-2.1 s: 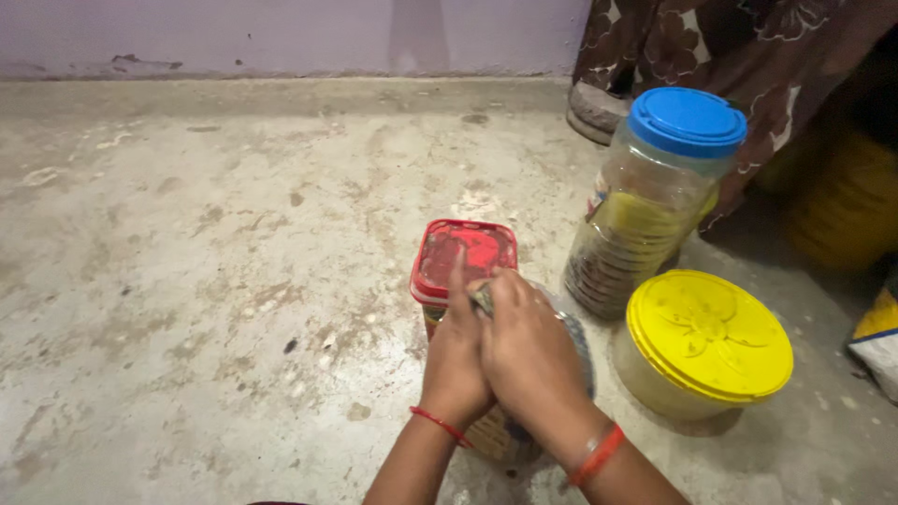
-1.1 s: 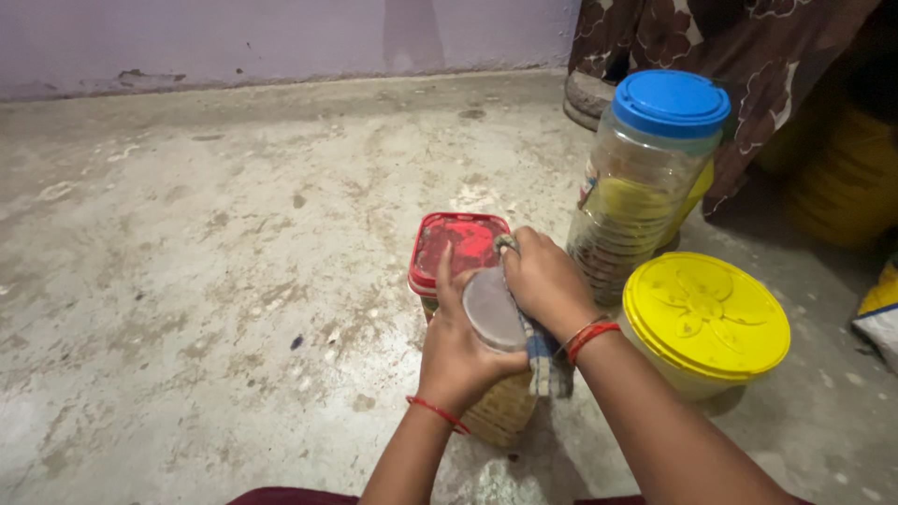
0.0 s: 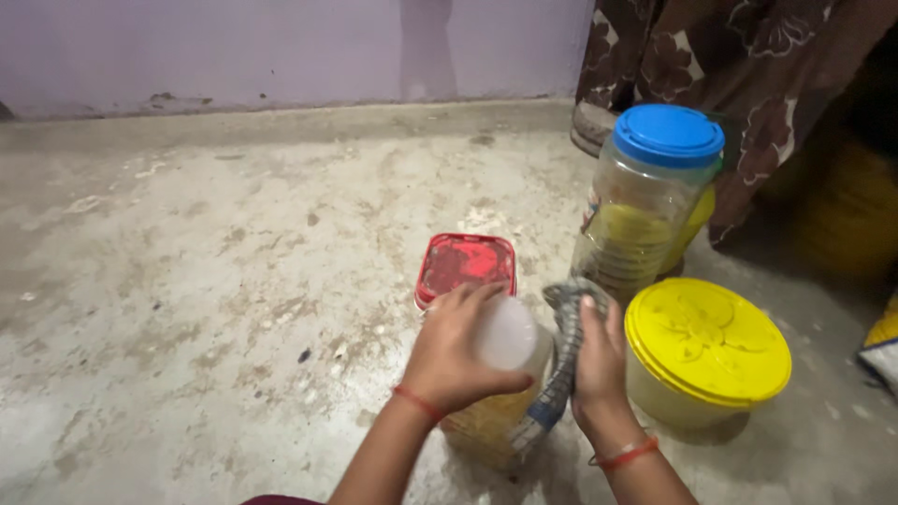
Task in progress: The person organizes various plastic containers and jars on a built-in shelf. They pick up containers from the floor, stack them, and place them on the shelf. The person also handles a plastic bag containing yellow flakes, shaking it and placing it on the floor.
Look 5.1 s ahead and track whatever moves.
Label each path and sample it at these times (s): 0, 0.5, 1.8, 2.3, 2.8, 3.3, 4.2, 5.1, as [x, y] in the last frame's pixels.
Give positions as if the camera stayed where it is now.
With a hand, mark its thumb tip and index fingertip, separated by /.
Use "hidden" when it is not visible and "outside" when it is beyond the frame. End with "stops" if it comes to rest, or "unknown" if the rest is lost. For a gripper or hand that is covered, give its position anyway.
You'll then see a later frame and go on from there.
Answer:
clear jar of yellow flakes: [500, 384] [408, 363] [416, 384] [444, 394] [449, 406] [433, 404] [439, 410] [441, 408]
blue and white checked cloth: [561, 358] [473, 378] [494, 402] [491, 432] [536, 480] [501, 458] [467, 410] [489, 428]
left hand: [524, 377]/[496, 285] [420, 365]/[384, 294] [367, 347]/[355, 327] [402, 371]/[392, 332] [413, 360]/[387, 321] [407, 369]/[387, 322] [404, 351]/[397, 321] [418, 361]/[403, 325]
right hand: [589, 299]/[578, 287] [430, 283]/[434, 286] [502, 352]/[509, 336] [462, 324]/[470, 332] [522, 387]/[525, 368] [484, 365]/[486, 339] [428, 335]/[436, 322] [471, 336]/[478, 325]

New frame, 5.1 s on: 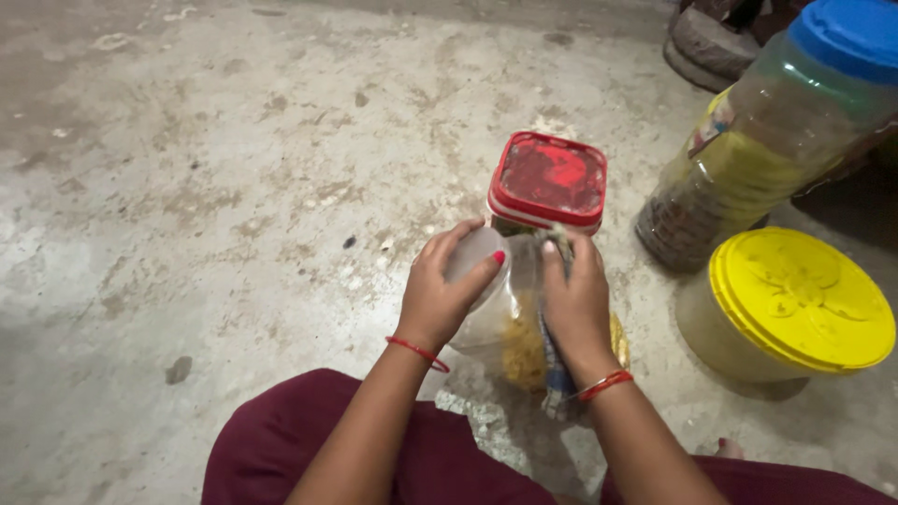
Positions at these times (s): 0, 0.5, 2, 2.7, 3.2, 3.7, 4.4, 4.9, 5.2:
clear jar of yellow flakes: [512, 316] [517, 315] [529, 319] [530, 309] [578, 316] [537, 315] [557, 319] [561, 327] [556, 331]
blue and white checked cloth: [553, 344] [585, 344] [592, 378] [589, 373] [601, 332] [608, 370] [607, 376] [576, 395] [614, 408]
left hand: [497, 264]/[479, 224] [489, 261]/[479, 224] [472, 277]/[484, 224] [487, 285]/[502, 208] [493, 285]/[509, 211] [494, 265]/[457, 227] [539, 310]/[539, 220] [542, 286]/[528, 214] [539, 290]/[509, 226]
right hand: [550, 247]/[557, 238] [573, 294]/[577, 278] [629, 312]/[636, 307] [593, 280]/[595, 260] [518, 255]/[514, 233] [641, 296]/[644, 289] [628, 282]/[627, 280] [568, 283]/[564, 266] [629, 311]/[634, 304]

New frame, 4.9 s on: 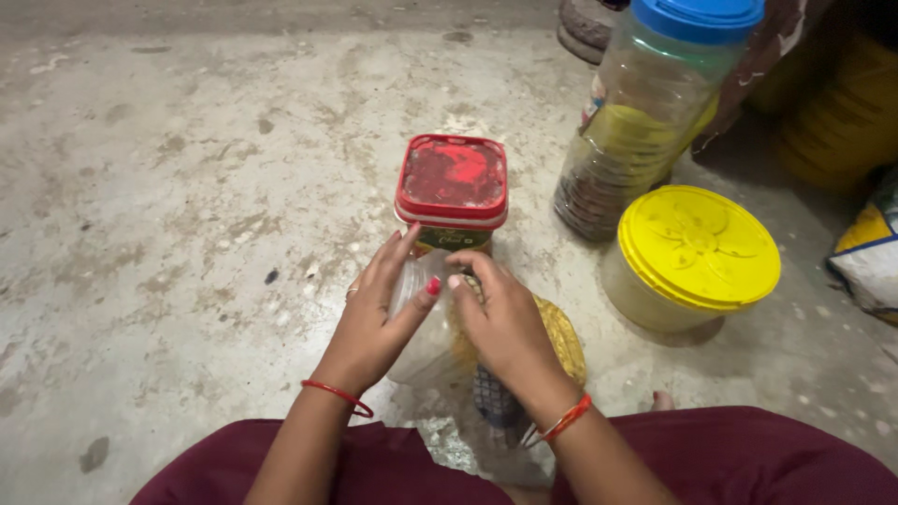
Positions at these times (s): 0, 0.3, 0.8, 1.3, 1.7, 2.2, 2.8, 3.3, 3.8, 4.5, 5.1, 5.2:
clear jar of yellow flakes: [463, 325] [462, 329] [455, 320] [430, 326] [420, 305] [421, 332] [420, 313] [419, 315] [441, 300] [456, 289] stops
blue and white checked cloth: [492, 386] [544, 387] [529, 315] [474, 229] [538, 313] [410, 255] [486, 275] [439, 258] [476, 215] [496, 284] [508, 264] [499, 292]
left hand: [437, 291]/[414, 224] [437, 294]/[401, 238] [503, 321]/[419, 180] [440, 260]/[329, 170] [464, 298]/[323, 168] [451, 285]/[319, 177] [462, 298]/[335, 174] [454, 294]/[351, 172] [476, 280]/[396, 200] [474, 199]/[454, 203] [485, 204]/[449, 202] [479, 208]/[444, 205]
right hand: [466, 282]/[463, 266] [541, 294]/[545, 286] [530, 227]/[531, 217] [392, 264]/[385, 235] [457, 248]/[445, 224] [400, 271]/[386, 250] [434, 242]/[429, 223] [422, 280]/[419, 264] [489, 206]/[479, 194] [483, 297]/[494, 278] [493, 273]/[507, 257] [474, 305]/[492, 282]

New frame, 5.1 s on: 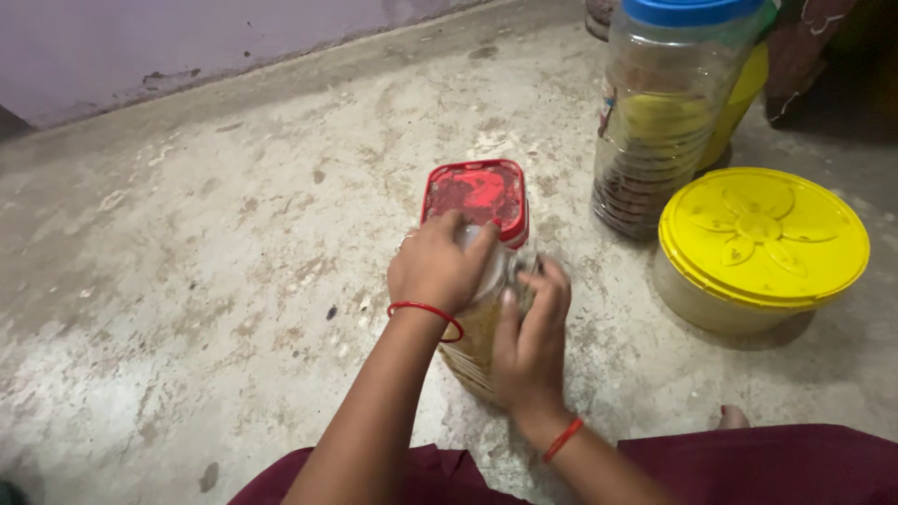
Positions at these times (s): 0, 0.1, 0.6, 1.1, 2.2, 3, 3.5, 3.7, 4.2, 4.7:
clear jar of yellow flakes: [477, 320] [476, 314] [482, 325] [470, 327] [454, 356] [427, 344] [429, 358] [421, 361] [452, 347] [460, 346]
blue and white checked cloth: [523, 285] [515, 314] [509, 253] [507, 289] [495, 318] [453, 307] [498, 357] [520, 377] [552, 368] [507, 374]
left hand: [494, 225]/[465, 224] [489, 229]/[461, 228] [481, 236]/[458, 228] [475, 245]/[453, 234] [461, 259]/[450, 252] [401, 250]/[406, 248] [388, 277]/[403, 260] [374, 295]/[389, 266] [371, 293]/[382, 279] [400, 321]/[396, 272]
right hand: [507, 296]/[523, 276] [489, 331]/[509, 304] [510, 256]/[514, 246] [494, 315]/[499, 299] [477, 325]/[486, 309] [432, 314]/[438, 302] [429, 264]/[431, 264] [474, 284]/[479, 287] [546, 300]/[548, 306] [421, 342]/[426, 318]

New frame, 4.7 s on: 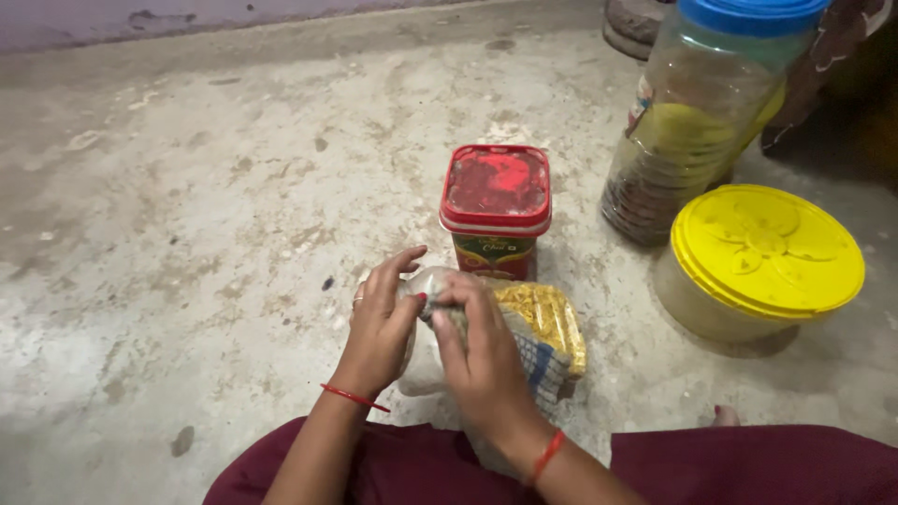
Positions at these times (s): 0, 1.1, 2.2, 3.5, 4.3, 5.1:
clear jar of yellow flakes: [477, 331] [462, 332] [456, 333] [479, 325] [466, 334] [477, 342]
blue and white checked cloth: [530, 362] [526, 364] [522, 350] [516, 356] [560, 381] [568, 326]
left hand: [417, 300]/[417, 250] [414, 298]/[379, 233] [402, 294]/[369, 288] [440, 310]/[415, 240] [388, 285]/[390, 278] [400, 286]/[391, 261]
right hand: [444, 322]/[449, 298] [513, 298]/[524, 292] [516, 307]/[527, 302] [493, 280]/[500, 276] [570, 307]/[574, 300] [556, 317]/[560, 313]

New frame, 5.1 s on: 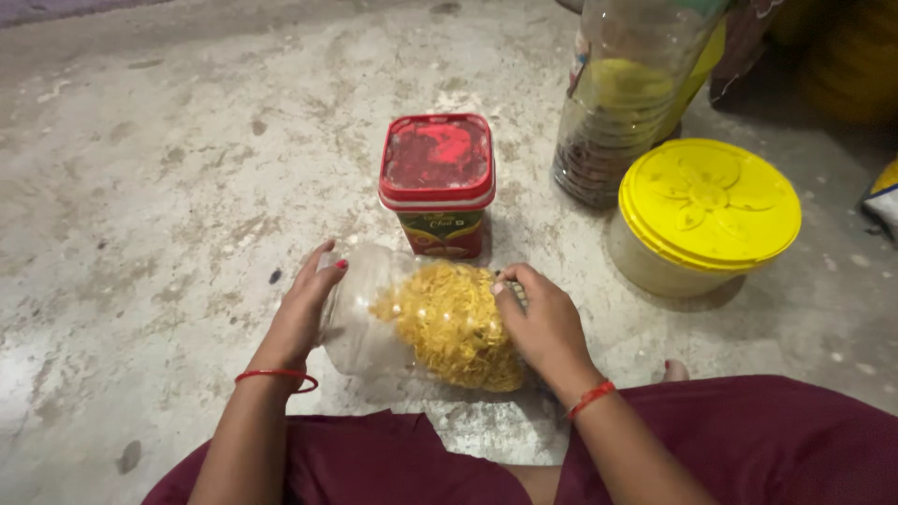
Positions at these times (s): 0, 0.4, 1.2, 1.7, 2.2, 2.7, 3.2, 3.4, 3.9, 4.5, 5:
clear jar of yellow flakes: [427, 318] [431, 319] [436, 300] [426, 324] [422, 327] [421, 311] [423, 289] [424, 293] [433, 282] [465, 276] [450, 281]
blue and white checked cloth: [516, 293] [541, 375] [549, 337] [514, 385] [527, 377] [520, 342] [468, 286] [473, 303] [477, 296] [521, 277] [419, 234]
left hand: [338, 269]/[331, 244] [343, 270]/[343, 238] [331, 264]/[326, 235] [333, 281]/[329, 306] [329, 292]/[346, 319] [328, 283]/[341, 309] [355, 254]/[325, 237] [416, 234]/[361, 198] [445, 191]/[413, 173] [425, 171]/[452, 179] [352, 155]/[434, 171]
right hand: [503, 286]/[508, 281] [513, 272]/[521, 268] [553, 254]/[528, 257] [520, 309]/[502, 316] [519, 302]/[513, 295] [528, 272]/[517, 269] [450, 275]/[451, 253] [456, 262]/[463, 242] [473, 236]/[484, 224] [471, 188]/[480, 167] [431, 260]/[424, 246]

